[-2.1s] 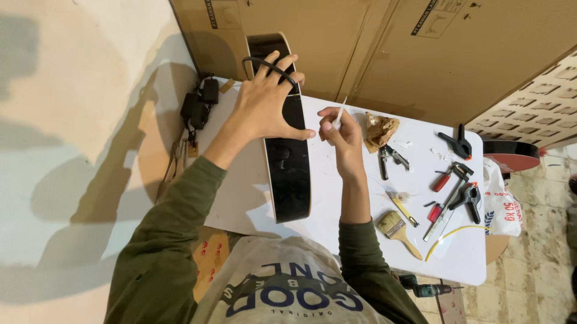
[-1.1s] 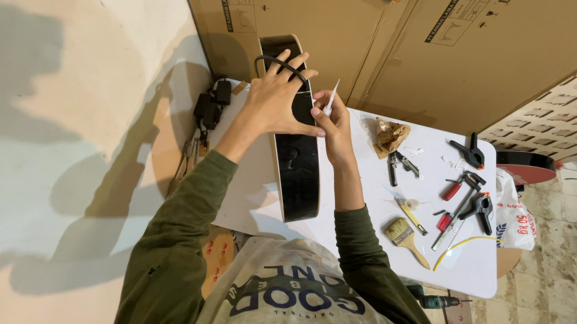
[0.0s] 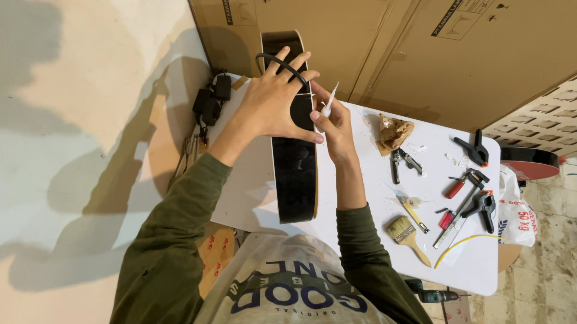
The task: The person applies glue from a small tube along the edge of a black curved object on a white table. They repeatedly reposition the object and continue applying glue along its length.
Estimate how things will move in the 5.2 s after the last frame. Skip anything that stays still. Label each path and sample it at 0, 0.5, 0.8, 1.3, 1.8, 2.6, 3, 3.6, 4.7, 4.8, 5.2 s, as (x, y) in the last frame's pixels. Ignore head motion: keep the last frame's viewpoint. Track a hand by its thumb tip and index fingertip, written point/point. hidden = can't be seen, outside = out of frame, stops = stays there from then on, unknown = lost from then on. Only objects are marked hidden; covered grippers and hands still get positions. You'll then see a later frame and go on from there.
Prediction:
right hand: (311, 112)/(311, 85) (311, 114)/(310, 84) (312, 115)/(311, 86) (309, 117)/(315, 77) (308, 114)/(310, 78) (308, 114)/(309, 80) (309, 113)/(308, 81) (323, 109)/(310, 82) (315, 100)/(316, 89) stops

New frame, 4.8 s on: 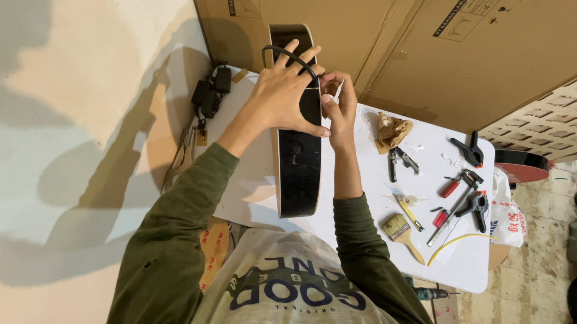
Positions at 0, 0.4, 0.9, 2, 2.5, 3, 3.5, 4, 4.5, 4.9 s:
small white glue tube: (335, 97) (333, 97) (330, 101) (327, 70) (327, 77) (326, 79) (347, 77) (328, 103) (367, 95) (364, 100)
right hand: (324, 93)/(325, 81) (323, 94)/(322, 82) (321, 100)/(313, 80) (331, 73)/(309, 62) (333, 75)/(309, 60) (329, 78)/(308, 59) (334, 83)/(334, 69) (315, 112)/(321, 93) (368, 93)/(356, 93) (366, 105)/(363, 97)

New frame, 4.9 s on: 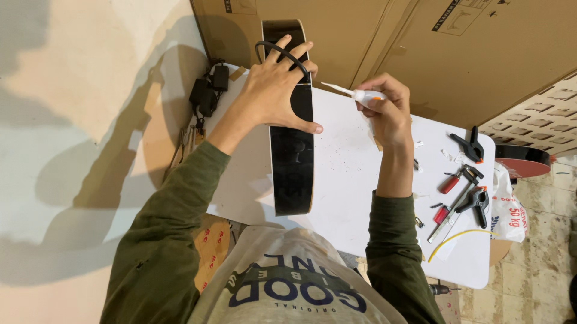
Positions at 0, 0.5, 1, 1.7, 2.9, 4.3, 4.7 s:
small white glue tube: (363, 95) (369, 90) (371, 90) (369, 90) (362, 86) (348, 90) (346, 91)
right hand: (365, 100)/(362, 92) (364, 94)/(363, 88) (374, 97)/(367, 91) (370, 96)/(363, 90) (360, 89)/(369, 84) (335, 99)/(336, 95) (331, 97)/(334, 97)

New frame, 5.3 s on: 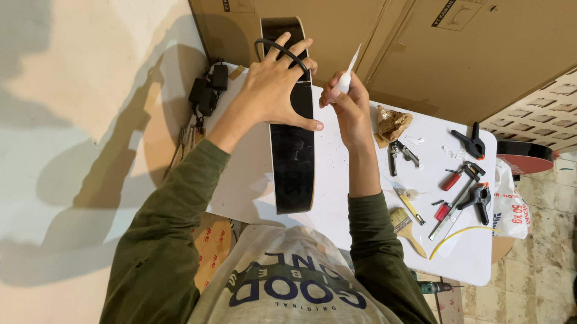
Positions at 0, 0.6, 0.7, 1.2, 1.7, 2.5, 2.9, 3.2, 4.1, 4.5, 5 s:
small white glue tube: (343, 83) (342, 83) (341, 83) (337, 81) (339, 81) (349, 82) (340, 86) (350, 82) (352, 91) (333, 86) (329, 84)
right hand: (332, 90)/(333, 87) (331, 90)/(332, 87) (330, 89)/(332, 88) (325, 89)/(327, 88) (326, 89)/(328, 88) (335, 88)/(337, 90) (333, 97)/(332, 91) (337, 92)/(343, 92) (345, 95)/(340, 83) (333, 93)/(310, 77) (334, 92)/(310, 76)

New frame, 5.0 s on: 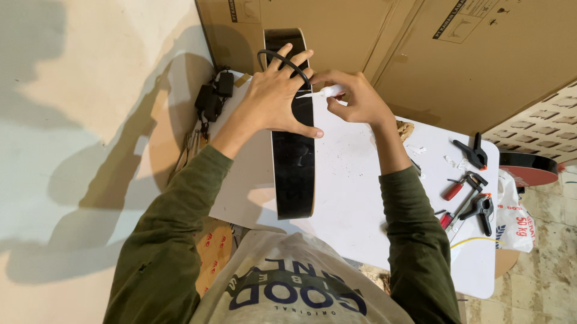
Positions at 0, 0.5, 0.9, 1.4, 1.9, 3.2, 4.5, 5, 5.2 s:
small white glue tube: (331, 91) (343, 92) (346, 101) (341, 100) (350, 108) (364, 111) (379, 111) (355, 154) (329, 188)
left hand: (321, 137)/(311, 73) (321, 138)/(312, 79) (320, 138)/(311, 84) (321, 140)/(312, 84) (320, 139)/(312, 85) (321, 138)/(310, 86) (321, 139)/(311, 86) (325, 139)/(322, 55) (324, 137)/(310, 48)
right hand: (335, 99)/(312, 83) (339, 101)/(333, 90) (330, 108)/(333, 106) (342, 108)/(337, 99) (343, 109)/(342, 100) (364, 117)/(351, 107) (368, 118)/(368, 107) (342, 160)/(344, 156) (303, 214)/(323, 180)

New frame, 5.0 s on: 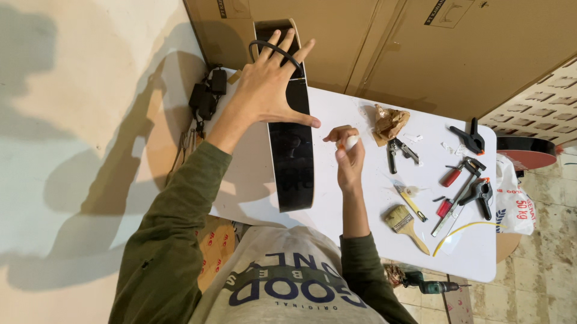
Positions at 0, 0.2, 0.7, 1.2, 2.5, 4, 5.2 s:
black guitar-shaped body with handle: (288, 117) (287, 118) (288, 128) (271, 125) (279, 133) (277, 130) (284, 124)
small white glue tube: (351, 142) (327, 179) (319, 202) (307, 205) hidden (316, 159) (324, 140)
left hand: (320, 129)/(312, 44) (319, 127)/(300, 38) (323, 159)/(303, 69) (306, 174)/(286, 80) (303, 189)/(290, 96) (278, 126)/(263, 70) (304, 129)/(299, 74)
right hand: (338, 149)/(341, 145) (302, 205)/(321, 171) (294, 222)/(310, 189) (283, 222)/(302, 202) (307, 171)/(311, 174) (306, 158)/(310, 158) (311, 137)/(317, 139)

